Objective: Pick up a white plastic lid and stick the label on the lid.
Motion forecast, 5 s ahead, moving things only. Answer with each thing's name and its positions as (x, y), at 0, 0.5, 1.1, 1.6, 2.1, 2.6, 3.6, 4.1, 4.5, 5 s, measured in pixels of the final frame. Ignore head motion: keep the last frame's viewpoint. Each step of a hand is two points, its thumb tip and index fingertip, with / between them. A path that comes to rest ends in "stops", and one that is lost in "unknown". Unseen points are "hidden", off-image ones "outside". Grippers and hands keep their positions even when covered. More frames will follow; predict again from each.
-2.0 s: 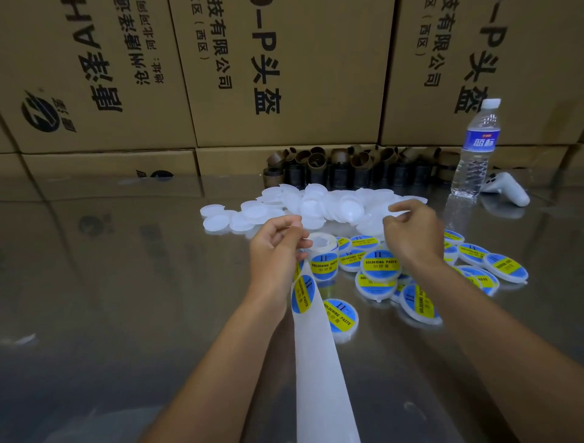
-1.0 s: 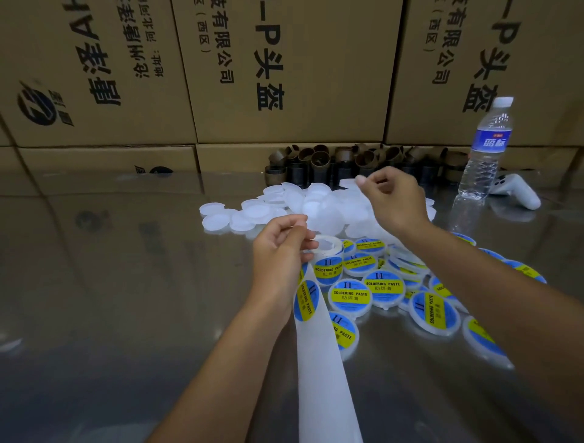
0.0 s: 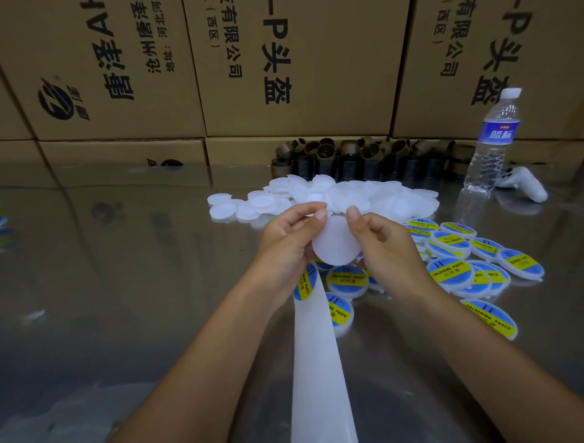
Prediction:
white plastic lid: (336, 240) (332, 236) (330, 256) (306, 230) (287, 226) (304, 261) (305, 265) (303, 264) (296, 254) (312, 242)
long white label backing strip: (318, 347) (318, 350) (318, 353) (318, 353) (350, 341) (342, 339) (344, 341) (337, 342) (348, 347) (348, 347)
round blue and yellow label: (306, 281) (306, 283) (306, 290) (306, 290) (328, 255) (332, 244) (336, 247) (338, 256) (369, 200) (345, 213)
round blue and yellow label: hidden hidden hidden hidden (317, 228) (335, 216) (341, 220) (337, 222) (334, 229) hidden
left hand: (324, 213)/(330, 209) (316, 208)/(327, 211) (343, 223)/(358, 234) (303, 200)/(314, 207) (276, 200)/(284, 199) (319, 218)/(334, 230) (324, 220)/(339, 232) (319, 224)/(327, 236) (287, 214)/(295, 226) (282, 195)/(326, 213)
right hand: (347, 209)/(339, 238) (336, 224)/(326, 227) (335, 240)/(350, 231) (332, 234)/(340, 234) (332, 246)/(335, 212) (335, 238)/(341, 214) (337, 237)/(339, 228) (351, 209)/(346, 251) (356, 211)/(363, 202) (349, 216)/(344, 190)

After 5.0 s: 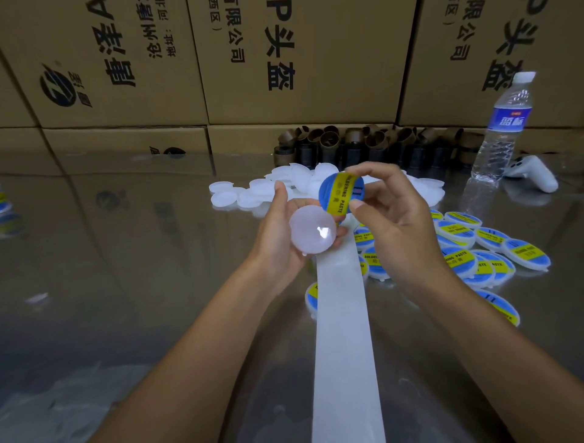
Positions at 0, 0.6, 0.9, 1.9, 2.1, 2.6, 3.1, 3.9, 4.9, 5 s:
white plastic lid: (312, 229) (320, 238) (322, 238) (330, 241) (331, 241) (333, 237) (333, 238) (330, 212) (345, 198) (347, 199)
round blue and yellow label: (341, 194) (324, 237) (324, 238) (330, 242) (331, 241) (333, 235) (333, 239) (330, 212) (345, 198) (347, 199)
left hand: (281, 181)/(327, 200) (292, 183)/(336, 214) (294, 185)/(339, 216) (306, 186)/(350, 220) (308, 184)/(358, 216) (309, 181)/(344, 214) (336, 197)/(358, 204) (332, 195)/(343, 200) (341, 211)/(348, 199) (342, 211)/(348, 199)
right hand: (350, 202)/(344, 174) (329, 227)/(309, 218) (329, 230)/(307, 223) (329, 229)/(312, 214) (322, 229)/(311, 208) (323, 226)/(347, 147) (339, 209)/(352, 174) (335, 201)/(339, 207) (360, 190)/(353, 184) (362, 191)/(356, 184)

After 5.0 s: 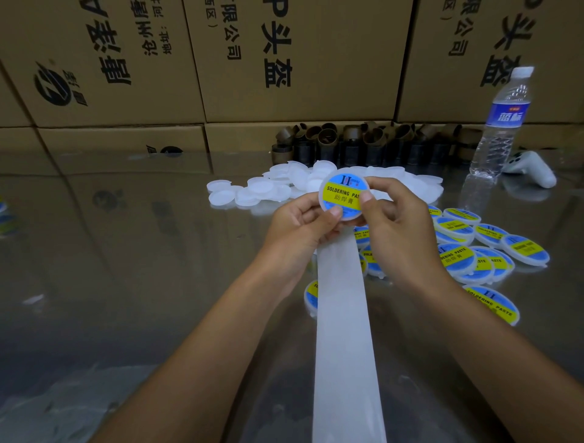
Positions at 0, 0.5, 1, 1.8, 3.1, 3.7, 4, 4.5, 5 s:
white plastic lid: (345, 196) (392, 232) (383, 243) stops
white plastic lid: hidden hidden hidden hidden (309, 197) (332, 233) (325, 223) (302, 213) (292, 231)
long white label backing strip: (344, 331) (344, 331) (344, 331) (344, 331) (344, 331) (344, 331) (344, 331) (344, 331) (349, 310)
round blue and yellow label: (345, 196) (392, 232) (383, 242) stops
round blue and yellow label: hidden (333, 212) (333, 212) (333, 212) (333, 212) (333, 212) (333, 212) (333, 212) (345, 210)
left hand: (340, 209)/(347, 196) (306, 204)/(311, 195) (291, 210)/(298, 199) (293, 208)/(291, 203) (299, 191)/(312, 184) (330, 212)/(343, 195) (323, 193)/(336, 188) (305, 191)/(316, 184) (299, 216)/(306, 206)
right hand: (361, 188)/(354, 181) (413, 217)/(406, 216) (411, 213)/(410, 201) (397, 220)/(389, 198) (394, 210)/(381, 193) (340, 205)/(339, 190) (338, 202)/(342, 195) (360, 198)/(370, 198) (358, 221)/(366, 209)

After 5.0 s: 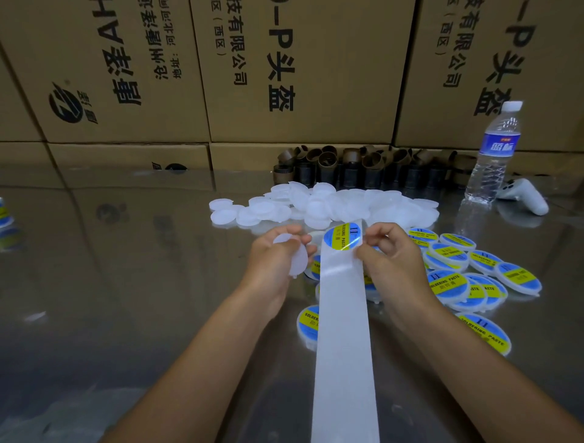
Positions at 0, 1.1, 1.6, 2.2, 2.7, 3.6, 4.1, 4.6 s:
white plastic lid: (291, 255) (306, 253) (305, 253) (305, 256) (302, 272) (288, 251) (319, 260) (325, 268)
long white label backing strip: (344, 336) (329, 344) (329, 345) (332, 345) (331, 345) (347, 354) stops
round blue and yellow label: (342, 237) (334, 255) (334, 255) (335, 257) (327, 264) (365, 195) (344, 231) (330, 267)
left hand: (298, 240)/(305, 230) (334, 249)/(338, 240) (332, 248)/(338, 243) (328, 238)/(340, 245) (319, 241)/(330, 244) (280, 213)/(295, 230) (296, 206)/(344, 228) (300, 211)/(338, 242)
right hand: (354, 246)/(362, 236) (345, 241)/(347, 223) (344, 241)/(342, 228) (347, 243)/(344, 238) (341, 259)/(334, 260) (364, 229)/(374, 190) (358, 230)/(343, 212) (324, 253)/(312, 253)

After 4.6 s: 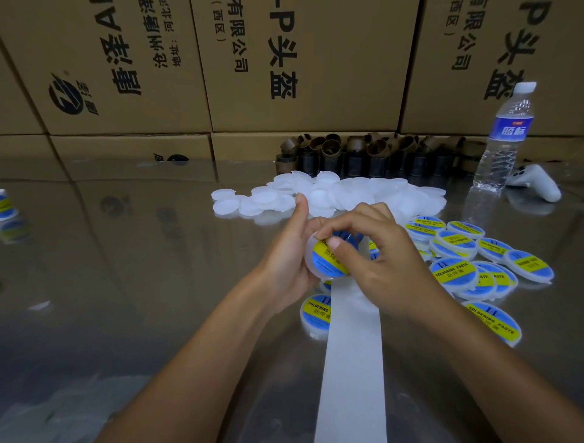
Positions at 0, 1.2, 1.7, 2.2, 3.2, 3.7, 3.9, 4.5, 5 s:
white plastic lid: (328, 256) (331, 258) (332, 257) (334, 256) (339, 257) (331, 234) (330, 233) (325, 230) (332, 219)
round blue and yellow label: (334, 255) (333, 258) (333, 257) (334, 256) (339, 257) (331, 234) (330, 233) (325, 230) (332, 219)
left hand: (303, 197)/(342, 230) (306, 197)/(357, 233) (306, 195)/(362, 235) (308, 194)/(354, 233) (336, 210)/(360, 230) (323, 200)/(345, 207) (323, 202)/(347, 206) (327, 201)/(337, 221) (332, 206)/(339, 215)
right hand: (328, 240)/(315, 240) (326, 244)/(312, 246) (327, 242)/(312, 235) (328, 240)/(313, 229) (337, 222)/(337, 198) (351, 204)/(355, 212) (342, 209)/(336, 223) (333, 219)/(335, 225) (336, 217)/(344, 211)

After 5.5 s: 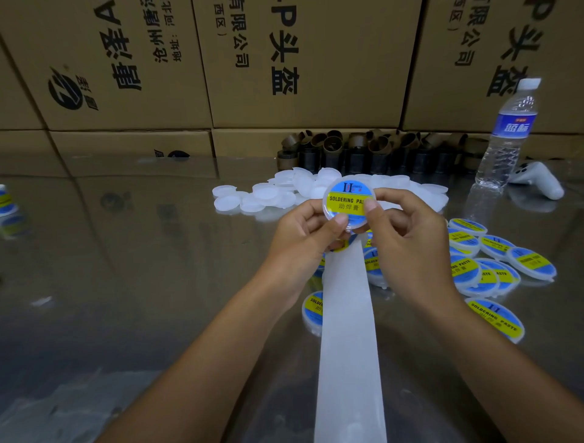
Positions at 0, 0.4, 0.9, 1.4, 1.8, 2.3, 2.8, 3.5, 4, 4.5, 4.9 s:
white plastic lid: (349, 204) (345, 206) (389, 197) (395, 239) (376, 232) (376, 232) (376, 232) (376, 232) hidden hidden hidden
white plastic lid: hidden hidden hidden hidden hidden hidden hidden (380, 188) (358, 203) (364, 222) (342, 220)
round blue and yellow label: (349, 204) (345, 206) (389, 197) (395, 239) (376, 231) (376, 231) (376, 231) (376, 231) hidden hidden hidden
left hand: (345, 216)/(350, 208) (352, 222)/(351, 206) (334, 217)/(337, 205) (323, 217)/(331, 206) (316, 214)/(324, 204) (335, 195)/(344, 188) (376, 208)/(367, 196) (384, 197)/(373, 177) (375, 222)/(367, 158) (379, 241)/(368, 180) (354, 201)/(363, 181)
right hand: (364, 197)/(365, 194) (360, 200)/(362, 196) (404, 192)/(399, 182) (408, 230)/(415, 223) (413, 221)/(418, 211) (427, 221)/(415, 201) (450, 213)/(440, 190) (437, 209)/(430, 188) (407, 187)/(389, 192) (370, 206)/(370, 189) (352, 213)/(362, 202)

